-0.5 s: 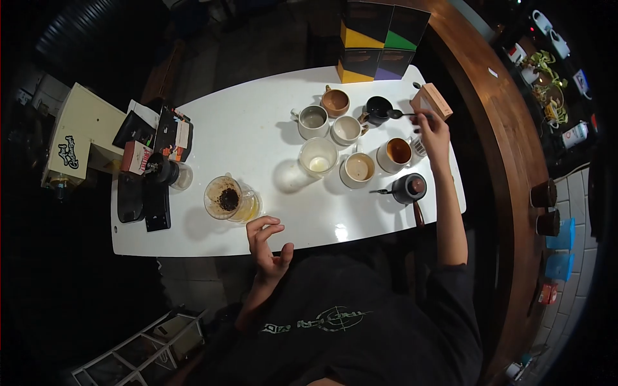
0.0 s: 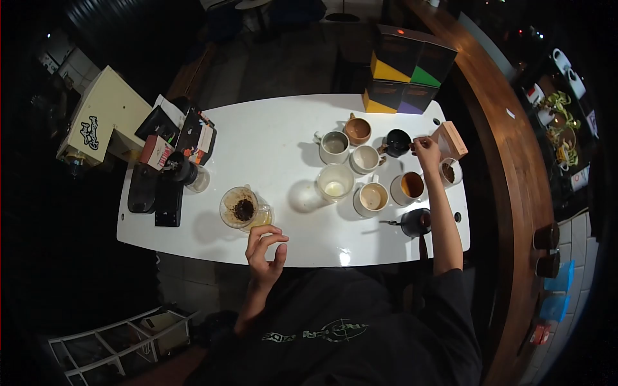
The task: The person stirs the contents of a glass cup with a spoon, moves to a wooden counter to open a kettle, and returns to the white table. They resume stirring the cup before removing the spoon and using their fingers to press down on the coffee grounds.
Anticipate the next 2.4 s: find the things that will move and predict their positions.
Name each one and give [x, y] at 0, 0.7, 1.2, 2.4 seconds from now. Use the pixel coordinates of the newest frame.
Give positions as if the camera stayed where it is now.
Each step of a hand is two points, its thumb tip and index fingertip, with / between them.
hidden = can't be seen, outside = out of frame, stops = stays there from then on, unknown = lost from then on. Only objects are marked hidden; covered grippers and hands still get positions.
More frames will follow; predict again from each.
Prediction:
left hand: [287, 244]/[283, 238] [218, 213]/[211, 200] [226, 214]/[221, 198] [232, 202]/[231, 196]
right hand: [415, 139]/[413, 141] [408, 131]/[418, 129] [259, 186]/[261, 177] [240, 211]/[235, 201]

